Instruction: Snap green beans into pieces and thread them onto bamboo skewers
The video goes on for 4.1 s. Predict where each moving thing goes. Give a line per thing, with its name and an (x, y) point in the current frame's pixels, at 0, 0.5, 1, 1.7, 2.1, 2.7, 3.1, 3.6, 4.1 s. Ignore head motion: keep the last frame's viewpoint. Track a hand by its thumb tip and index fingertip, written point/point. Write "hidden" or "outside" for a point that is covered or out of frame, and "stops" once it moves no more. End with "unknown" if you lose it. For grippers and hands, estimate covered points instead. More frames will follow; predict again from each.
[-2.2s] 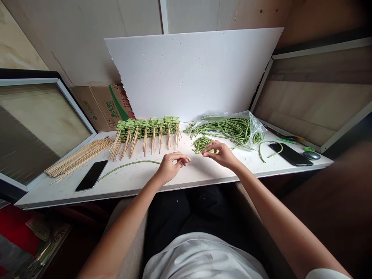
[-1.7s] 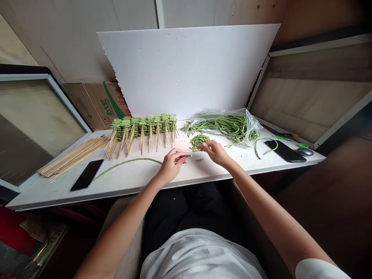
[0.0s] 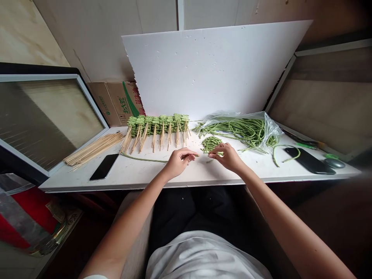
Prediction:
short green bean piece: (212, 153) (212, 159) (212, 161) hidden hidden hidden hidden hidden hidden
left hand: (196, 156)/(199, 156) (198, 158)/(200, 157) (200, 160)/(202, 159) (200, 162)/(201, 160) (202, 160)/(202, 159) (197, 156)/(198, 156) (199, 157)/(199, 157) (201, 161)/(203, 158) (198, 159)/(199, 158)
right hand: (208, 154)/(209, 156) (213, 158)/(210, 158) (215, 156)/(213, 157) (204, 158)/(204, 158) (202, 158)/(202, 159) (207, 158)/(207, 157) (212, 165)/(211, 164) (207, 157)/(206, 156) (206, 155)/(204, 156)

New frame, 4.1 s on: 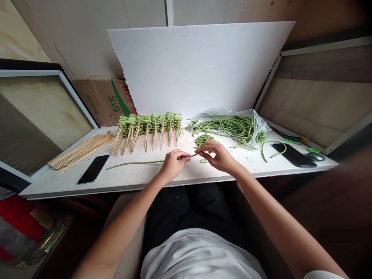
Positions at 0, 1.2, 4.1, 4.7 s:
long green bean: (151, 162) (148, 164) (159, 162) (151, 165)
right hand: (197, 153)/(195, 154) (202, 153)/(203, 155) (195, 152)/(195, 150) (190, 159)/(192, 158)

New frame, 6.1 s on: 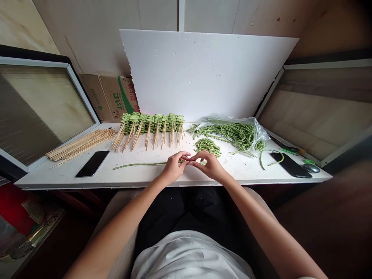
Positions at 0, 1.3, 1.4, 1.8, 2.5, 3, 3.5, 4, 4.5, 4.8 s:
long green bean: (152, 164) (154, 161) (153, 156) (156, 161) (155, 164) (154, 164) (155, 164) (156, 164) (159, 164) (159, 161)
left hand: (189, 161)/(191, 155) (188, 161)/(191, 163) (189, 159)/(190, 160) (192, 160)/(192, 162) (187, 157)/(191, 157) (187, 160)/(188, 157) (188, 161)/(189, 159) (189, 163)/(189, 161) (191, 163)/(192, 157) (189, 159)/(189, 158)
right hand: (190, 162)/(190, 161) (193, 160)/(189, 164) (192, 160)/(189, 162) (192, 159)/(193, 162) (197, 157)/(198, 159) (200, 156)/(194, 150) (200, 156)/(197, 158) (206, 151)/(202, 156) (193, 163)/(192, 161) (195, 158)/(194, 157)

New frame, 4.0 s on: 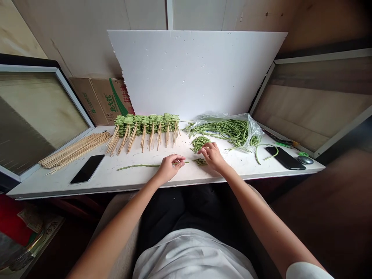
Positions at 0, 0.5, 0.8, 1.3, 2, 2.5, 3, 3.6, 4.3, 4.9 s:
long green bean: (152, 165) (154, 165) (154, 162) (156, 163) (153, 167) (154, 167) (156, 163) (158, 164) (157, 162) (164, 160)
left hand: (185, 162)/(186, 160) (187, 162)/(187, 157) (184, 159)/(184, 158) (186, 161)/(188, 166) (183, 155)/(186, 158) (183, 158)/(188, 157) (184, 160)/(185, 158) (182, 164)/(188, 168) (183, 159)/(187, 159) (178, 159)/(187, 161)
right hand: (201, 149)/(198, 154) (188, 162)/(188, 160) (190, 157)/(189, 156) (189, 158)/(187, 162) (196, 153)/(198, 154) (197, 150)/(196, 153) (189, 158)/(189, 157) (187, 163)/(187, 166) (186, 160)/(186, 160) (187, 159)/(187, 162)

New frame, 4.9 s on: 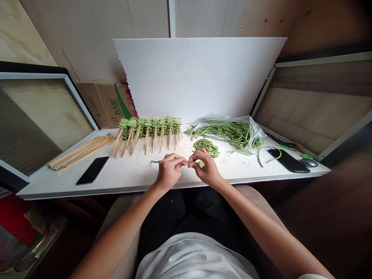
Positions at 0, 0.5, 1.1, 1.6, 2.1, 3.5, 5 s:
left hand: (181, 161)/(189, 163) (181, 161)/(187, 162) (189, 162)/(189, 163) (187, 164)/(188, 170) (184, 162)/(185, 165) (186, 166)/(187, 167) (183, 166)/(187, 174)
right hand: (189, 161)/(189, 165) (185, 162)/(186, 164) (192, 159)/(190, 163) (192, 163)/(187, 168) (194, 156)/(196, 159) (191, 165)/(189, 164) (188, 167)/(189, 170)

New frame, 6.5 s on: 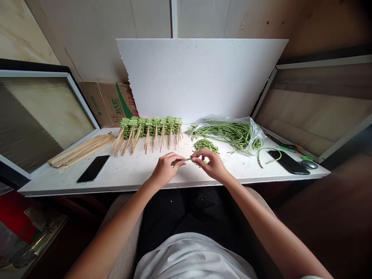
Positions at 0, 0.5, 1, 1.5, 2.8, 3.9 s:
long green bean: (173, 163) (164, 166) (158, 165) (163, 168) (172, 162) (173, 161)
left hand: (185, 163)/(186, 159) (182, 165)/(187, 171) (174, 160)/(178, 162) (179, 163)/(182, 163) (185, 164)/(189, 167) (182, 162)/(186, 154)
right hand: (191, 159)/(190, 159) (190, 163)/(188, 168) (201, 157)/(203, 157) (200, 161)/(200, 160) (188, 162)/(188, 166) (196, 157)/(196, 157)

